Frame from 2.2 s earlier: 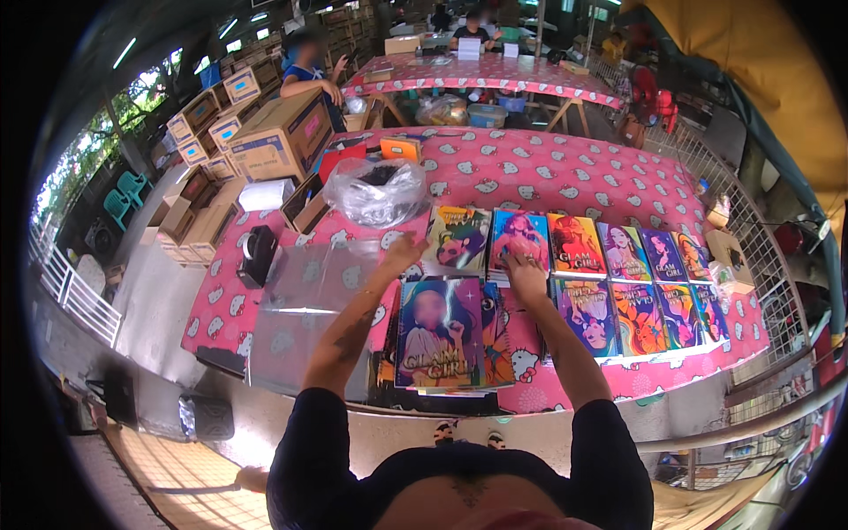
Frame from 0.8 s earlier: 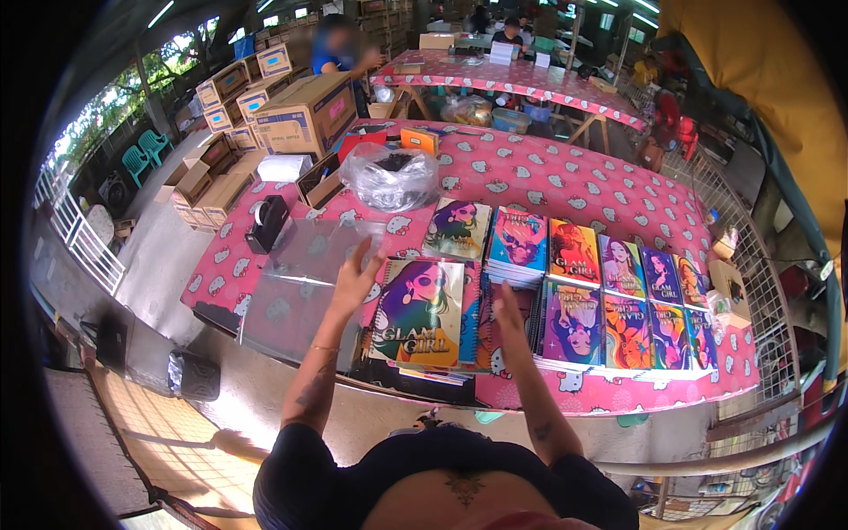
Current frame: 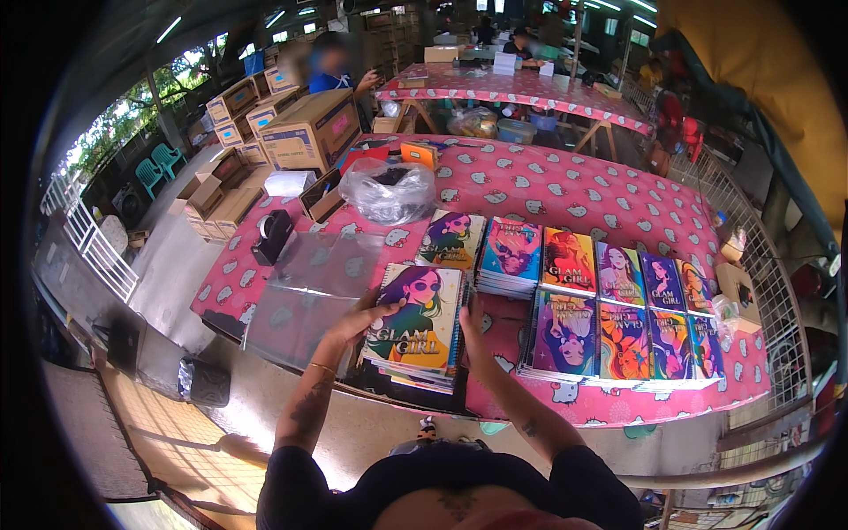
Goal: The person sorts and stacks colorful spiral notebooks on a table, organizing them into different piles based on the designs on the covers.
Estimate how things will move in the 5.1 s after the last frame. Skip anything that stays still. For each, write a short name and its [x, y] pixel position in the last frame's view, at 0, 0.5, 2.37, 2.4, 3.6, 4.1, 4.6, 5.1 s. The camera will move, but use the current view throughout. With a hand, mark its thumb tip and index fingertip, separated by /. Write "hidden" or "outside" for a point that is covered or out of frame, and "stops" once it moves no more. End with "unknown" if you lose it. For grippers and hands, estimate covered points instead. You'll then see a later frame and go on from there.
red and yellow notebook: [568, 261] [568, 261] [568, 261] [568, 261] [418, 301] stops
dark purple Glam Girl notebook: [661, 282] [661, 282] [661, 282] [661, 282] [661, 282] [648, 281] [636, 271] [568, 238]
orange notebook with dark-haired girl: [694, 288] [694, 288] [694, 288] [694, 288] [694, 288] [694, 288] [693, 288] [690, 267]
left hand: [398, 303]/[391, 284] [342, 360]/[347, 354] [556, 227]/[553, 209] [560, 235]/[554, 219] [389, 289]/[378, 269] [639, 309]/[634, 284] [633, 286]/[627, 265] [535, 264]/[534, 218]
right hand: [462, 307]/[467, 296] [449, 238]/[448, 241] [606, 279]/[620, 272] [601, 279]/[615, 272] [496, 310]/[486, 294] [639, 305]/[648, 293] [696, 297]/[712, 286] [681, 274]/[686, 261]

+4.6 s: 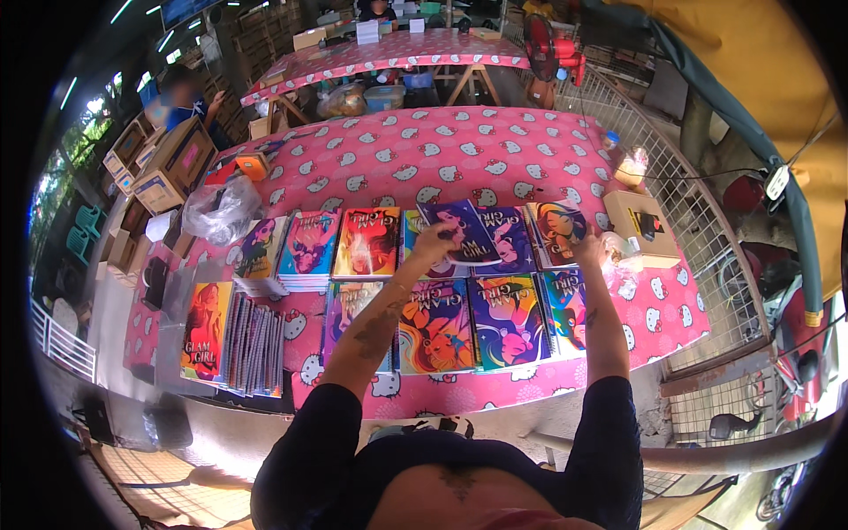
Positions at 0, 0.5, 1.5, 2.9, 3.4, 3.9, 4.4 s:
dark purple Glam Girl notebook: [458, 232] [218, 266] [211, 317] [211, 317] hidden hidden hidden
orange notebook with dark-haired girl: [559, 233] [511, 219] hidden hidden hidden hidden hidden
yellow and violet notebook: [507, 319] [507, 319] [507, 319] [120, 351] [186, 337] [186, 337] hidden
teal and purple notebook: [564, 311] [564, 311] [564, 311] [186, 324] [161, 352] [161, 352] hidden
purple and pink notebook: [355, 326] [355, 326] [355, 326] [355, 326] [355, 326] [275, 358] [193, 334]
orange notebook with blonde girl: [435, 326] [435, 326] [435, 326] [435, 326] [435, 326] [403, 299] [228, 340]
left hand: [457, 250]/[450, 225] [229, 284]/[213, 244] [408, 376]/[398, 336] [80, 286]/[99, 290] [275, 352]/[262, 322] [228, 332]/[233, 313] [190, 289]/[196, 283]
right hand: [567, 242]/[591, 225] [524, 223]/[531, 205] [515, 311]/[541, 295] [274, 297]/[284, 246] [405, 369]/[415, 315] [430, 324]/[423, 322] [240, 337]/[229, 327]

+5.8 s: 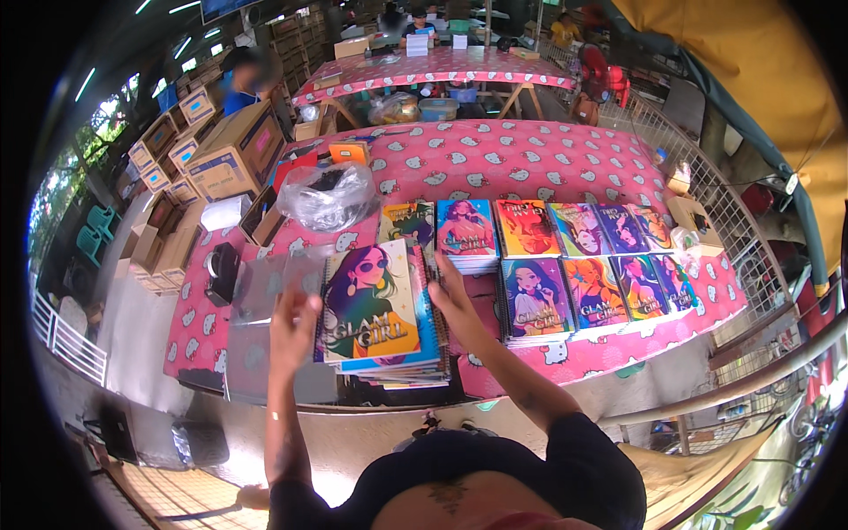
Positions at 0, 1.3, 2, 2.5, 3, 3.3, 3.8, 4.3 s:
green and yellow notebook with sunglasses girl: [370, 301] [384, 289] [391, 286] [391, 286] [387, 295] [384, 301] stops
blue notebook with pink girl: [419, 318] [412, 324] [420, 322] [414, 335] [433, 306] stops
left hand: [320, 302]/[304, 281] [347, 300]/[374, 297] [358, 301]/[352, 269] [409, 394]/[399, 366] [433, 360]/[418, 337] [354, 323]/[340, 290] [521, 304]/[507, 275] [511, 196]/[500, 192]
right hand: [429, 287]/[437, 255] [457, 284]/[423, 292] [415, 227]/[417, 216] [368, 229]/[380, 217] [352, 261]/[373, 251] [387, 228]/[394, 204] [575, 234]/[588, 223] [588, 222]/[593, 205]

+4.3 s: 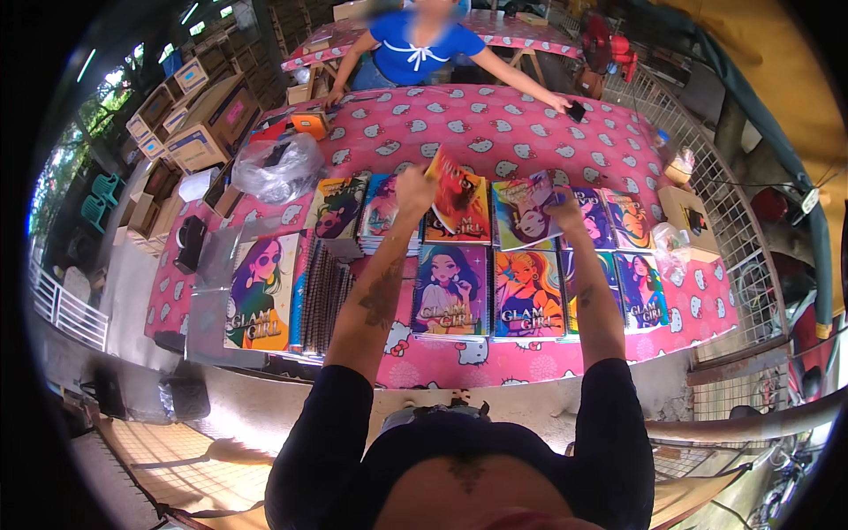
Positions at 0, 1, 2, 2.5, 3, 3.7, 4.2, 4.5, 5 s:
red and yellow notebook: [456, 195] [266, 290] [266, 290] [266, 290] hidden hidden hidden hidden hidden
dark purple Glam Girl notebook: [592, 217] [592, 217] [573, 215] [522, 106] [203, 275] [249, 284] [249, 284] [249, 284] hidden
orange notebook with dark-haired girl: [627, 220] [627, 220] [620, 218] [633, 184] [256, 306] [264, 366] [264, 366] [264, 366] hidden
yellow and violet notebook: [596, 289] [596, 289] [596, 289] [596, 289] [596, 289] [596, 289] [604, 272] [414, 376] [254, 285]
teal and purple notebook: [641, 290] [641, 290] [641, 290] [641, 290] [641, 290] [640, 290] [638, 288] [598, 249] [286, 266]
left hand: [438, 174]/[428, 169] [343, 147]/[340, 121] [561, 228]/[536, 213] [475, 69]/[457, 46] [232, 153]/[240, 143] [541, 270]/[535, 225] [584, 285]/[582, 281] [337, 378]/[339, 352] [287, 323]/[275, 292]
right hand: [541, 205]/[552, 185] outside [626, 222]/[638, 209] [641, 193]/[662, 161] [300, 269]/[307, 226] [634, 287]/[640, 280] [611, 289]/[624, 273] [618, 249]/[621, 237] [313, 265]/[301, 250]

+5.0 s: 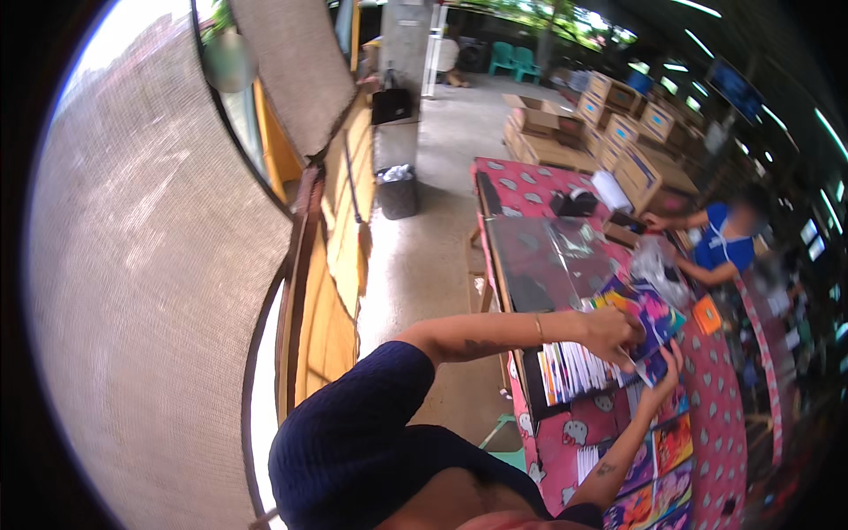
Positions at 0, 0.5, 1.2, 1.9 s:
left hand: [633, 364]/[645, 345] [644, 314]/[638, 291] [638, 312]/[638, 278] [638, 318]/[639, 300]
right hand: [654, 365]/[664, 353] [679, 340]/[683, 338] [665, 334]/[676, 327] [668, 353]/[686, 347]

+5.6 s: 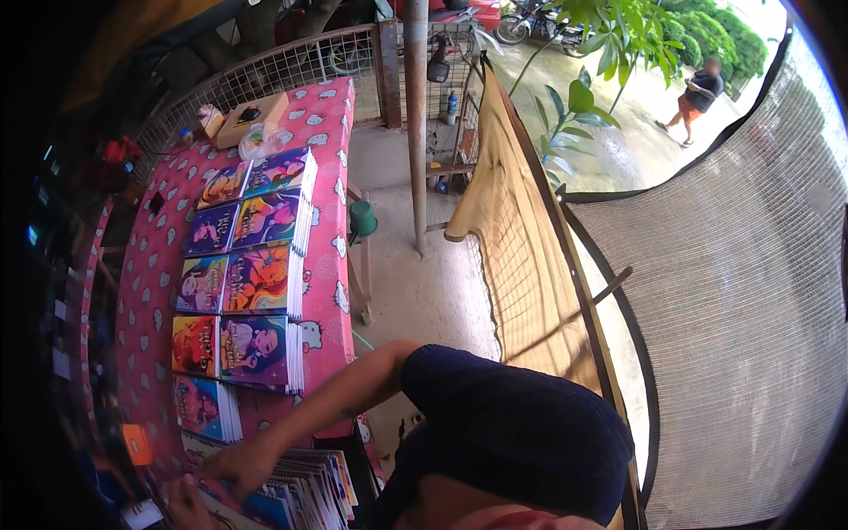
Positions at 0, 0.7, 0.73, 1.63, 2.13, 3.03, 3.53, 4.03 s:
green and yellow notebook with sunglasses girl: hidden [251, 507] [255, 513] outside hidden hidden hidden hidden
red and yellow notebook: [195, 344] [195, 344] [195, 344] [196, 346] [148, 509] outside stops
pastel notebook with purple-haired girl: [200, 284] [200, 284] [200, 284] [174, 288] [102, 320] hidden hidden hidden
left hand: [187, 482]/[181, 477] outside outside [207, 366]/[204, 380] unknown
right hand: [246, 507]/[201, 481] [211, 511]/[188, 470] [214, 515]/[188, 472] [183, 270]/[167, 261] [132, 309]/[125, 299] [182, 478]/[176, 463] [163, 470]/[185, 481] [200, 507]/[188, 477]

